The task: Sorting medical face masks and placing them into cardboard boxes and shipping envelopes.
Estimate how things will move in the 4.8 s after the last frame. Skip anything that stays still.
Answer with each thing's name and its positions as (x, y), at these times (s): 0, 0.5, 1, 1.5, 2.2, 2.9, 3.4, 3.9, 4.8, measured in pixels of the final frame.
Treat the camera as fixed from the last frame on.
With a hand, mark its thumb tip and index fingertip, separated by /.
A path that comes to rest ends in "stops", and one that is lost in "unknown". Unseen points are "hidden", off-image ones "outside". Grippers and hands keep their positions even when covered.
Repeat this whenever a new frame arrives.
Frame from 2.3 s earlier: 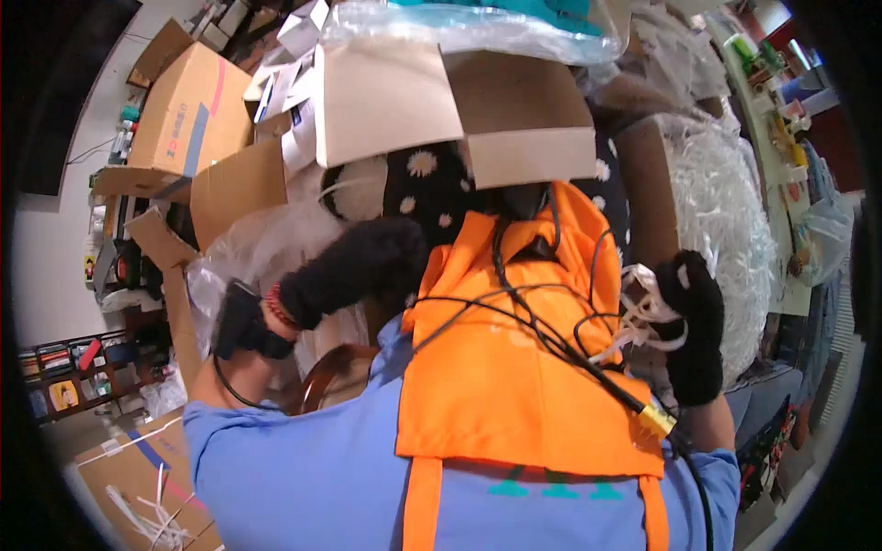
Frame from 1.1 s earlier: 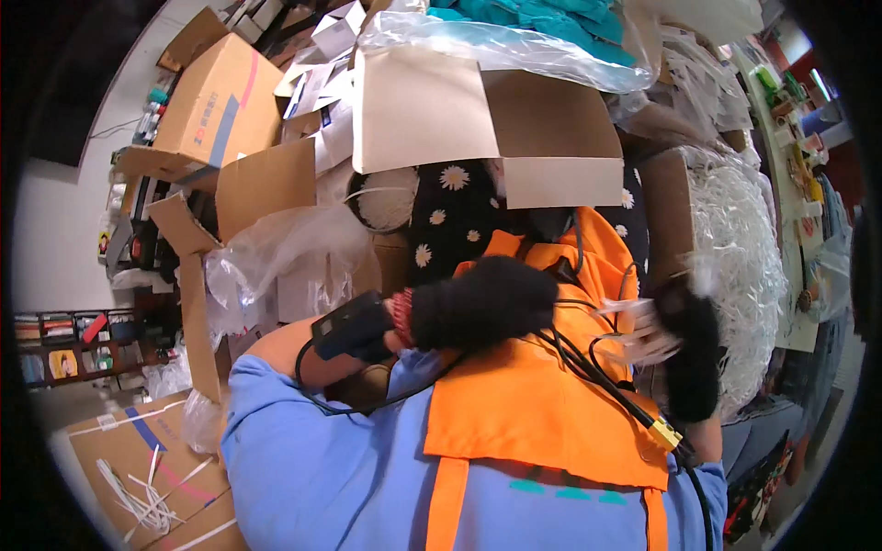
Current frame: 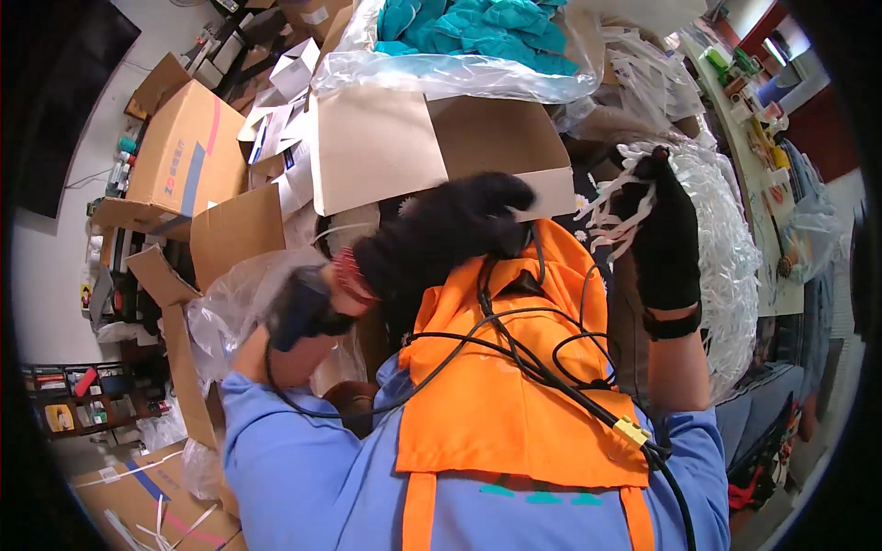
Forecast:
bunch of white elastic ear straps: (617, 207) (602, 207) (601, 212) (629, 218) (646, 213) (630, 216) (622, 229) (564, 270) (780, 188)
left hand: (519, 233)/(523, 210) (577, 243)/(576, 230) (582, 238)/(588, 243) (547, 295)/(543, 301) (567, 247)/(582, 228) (618, 256)/(621, 233) (585, 276)/(596, 266) (545, 300)/(545, 289) (303, 191)/(301, 185)
right hand: (667, 156)/(638, 165) (640, 178)/(620, 180) (641, 184)/(630, 175) (659, 193)/(647, 176) (651, 223)/(654, 206) (634, 231)/(629, 211) (649, 217)/(655, 190) (545, 295)/(554, 297) (777, 189)/(779, 189)

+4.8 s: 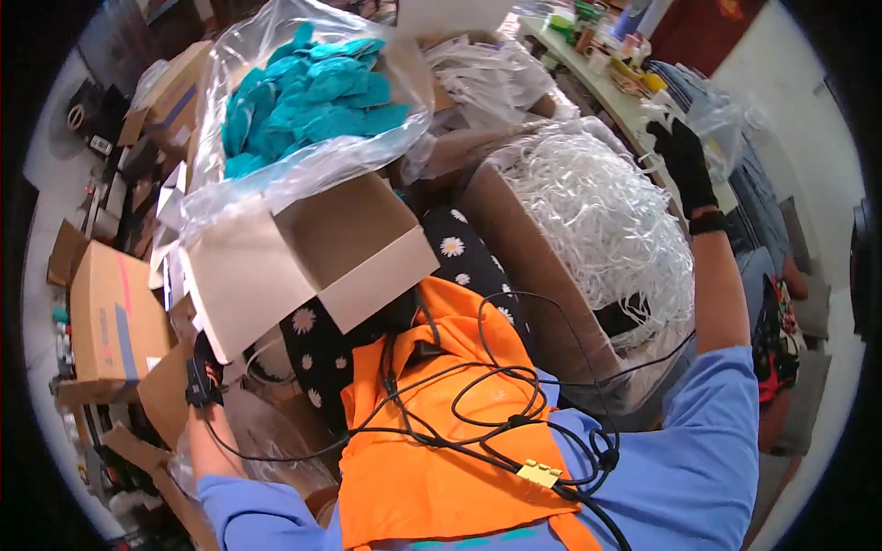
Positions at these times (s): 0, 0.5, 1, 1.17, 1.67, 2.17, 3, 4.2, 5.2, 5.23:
empty white mask carton: (335, 259) (335, 259) (328, 255) (329, 250) (350, 210) (359, 259) (280, 294) (361, 233) (211, 172) (167, 165)
left hand: (218, 331)/(214, 326) (202, 331)/(197, 324) (338, 308)/(338, 273) (327, 291)/(327, 262) (253, 221)/(254, 194) (279, 195)/(251, 172) (315, 251)/(313, 229) (475, 293)/(466, 240) (166, 331)/(153, 270) (141, 330)/(128, 272)
right hand: (650, 125)/(654, 123) (652, 148)/(652, 129) (592, 191)/(590, 159) (565, 210)/(566, 170) (450, 253)/(465, 172) (425, 248)/(431, 214) (384, 276)/(388, 252) (468, 233)/(465, 206) (382, 173)/(384, 111) (363, 180)/(364, 113)

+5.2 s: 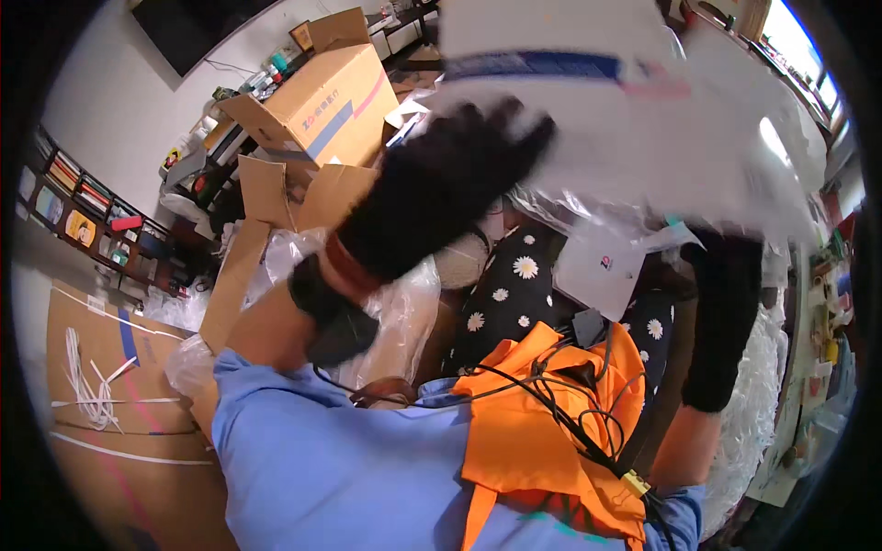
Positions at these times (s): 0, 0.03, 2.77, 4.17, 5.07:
empty white mask carton: (606, 117) (596, 79) (436, 161) stops
full white mask carton: hidden hidden (264, 343) (275, 307) (611, 212)
left hand: (486, 168)/(540, 126) (457, 142)/(510, 100) (285, 312)/(275, 316) (287, 307)/(279, 311) (533, 173)/(535, 165)

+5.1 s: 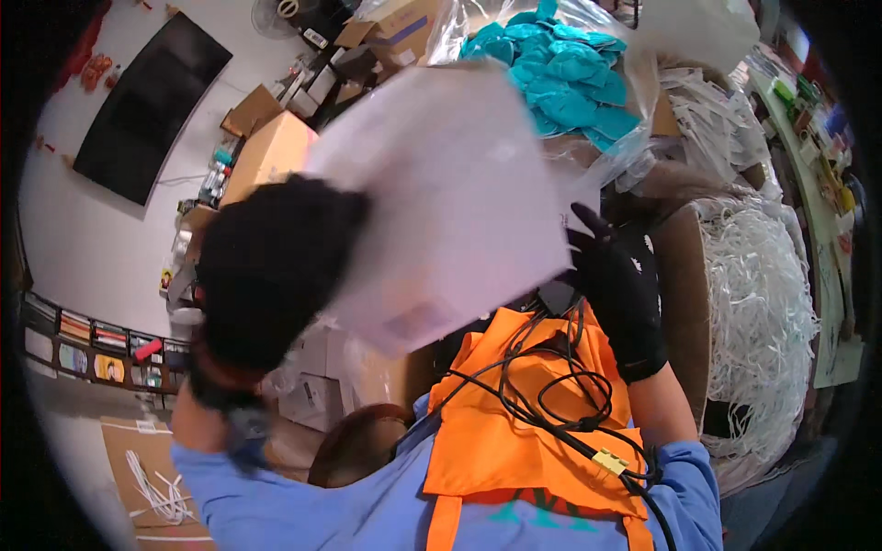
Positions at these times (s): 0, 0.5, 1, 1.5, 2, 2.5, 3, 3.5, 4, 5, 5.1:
full white mask carton: (441, 207) (547, 221) (543, 221) (551, 210) (547, 213) (550, 216) (548, 212) (543, 213) (531, 215) (553, 206) (542, 198)
left hand: (341, 220)/(335, 215) (526, 264)/(522, 257) (509, 250)/(498, 228) (506, 251)/(504, 223) (593, 211)/(597, 190) (603, 195)/(596, 188) (461, 145)/(448, 134) (483, 205)/(468, 169) (445, 192)/(442, 185) (485, 209)/(464, 171) (487, 215)/(487, 200)
right hand: (602, 232)/(579, 211) (618, 218)/(607, 200) (610, 223)/(603, 203) (612, 197)/(617, 193) (608, 187)/(617, 185) (606, 193)/(616, 188) (610, 188)/(615, 186) (606, 181)/(608, 169) (557, 181)/(557, 150) (477, 223)/(483, 209) (476, 226)/(477, 220)

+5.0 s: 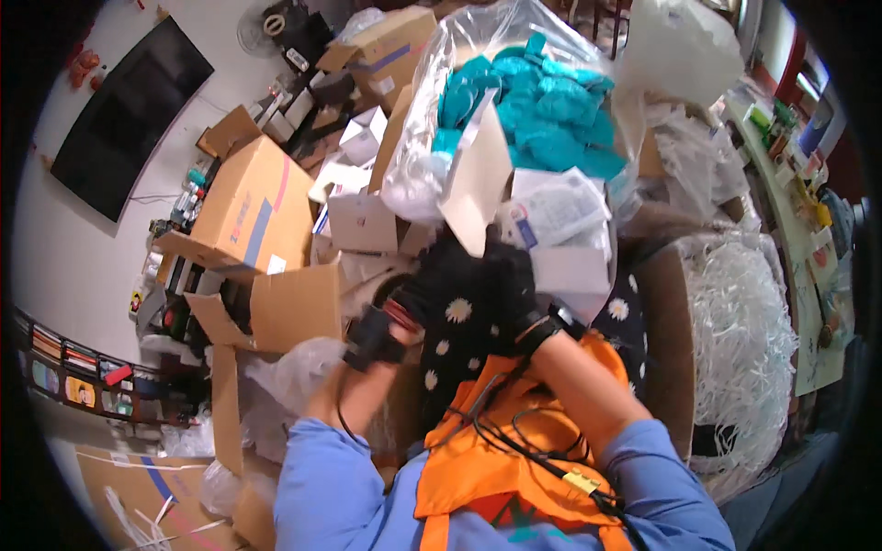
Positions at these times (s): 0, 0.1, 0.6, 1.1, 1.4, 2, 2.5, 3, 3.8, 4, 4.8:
full white mask carton: (554, 248) (542, 239) (559, 231) (565, 233) (576, 235) (558, 240) (547, 249) stops
left hand: (488, 248)/(469, 208) (486, 254)/(485, 239) (471, 228)/(478, 216) (493, 275)/(479, 239) (474, 222)/(434, 207) (515, 214)/(493, 187) (501, 223)/(497, 209) (530, 272)/(526, 245) (475, 213)/(470, 209) (428, 208)/(423, 207) (410, 136)/(411, 135)
right hand: (478, 262)/(484, 247) (476, 264)/(476, 259) (478, 271)/(493, 221) (491, 272)/(490, 243) (495, 276)/(492, 244) (562, 293)/(563, 282) (585, 290)/(593, 248) (592, 279)/(600, 242) (555, 308)/(561, 275) (551, 318)/(555, 281) (551, 325)/(545, 309)

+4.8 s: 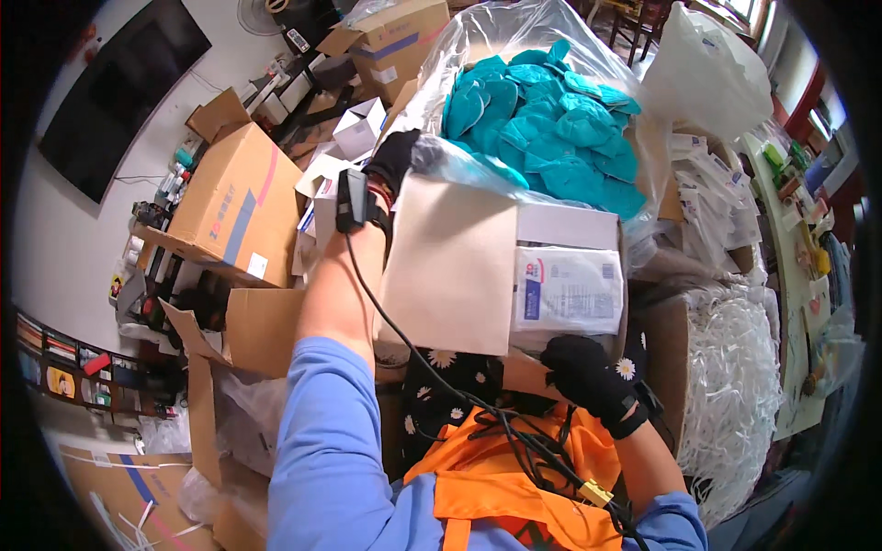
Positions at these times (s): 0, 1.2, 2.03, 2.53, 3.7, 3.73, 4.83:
full white mask carton: (558, 296) (567, 314) (567, 322) (548, 314) stops
teal face mask in printed packet: (568, 291) (568, 291) (585, 311) (573, 294) (577, 430) (582, 425) (625, 400)
left hand: (428, 143)/(429, 141) (531, 259)/(546, 235) (540, 337)/(561, 288) (537, 307)/(542, 274) (607, 360)/(612, 351) (612, 357)/(616, 349) (653, 360)/(649, 330)
right hand: (552, 379)/(549, 362) (549, 372)/(556, 359) (561, 378)/(560, 373) (584, 309)/(580, 290) (615, 370)/(606, 353) (622, 367)/(614, 352) (680, 333)/(691, 313)

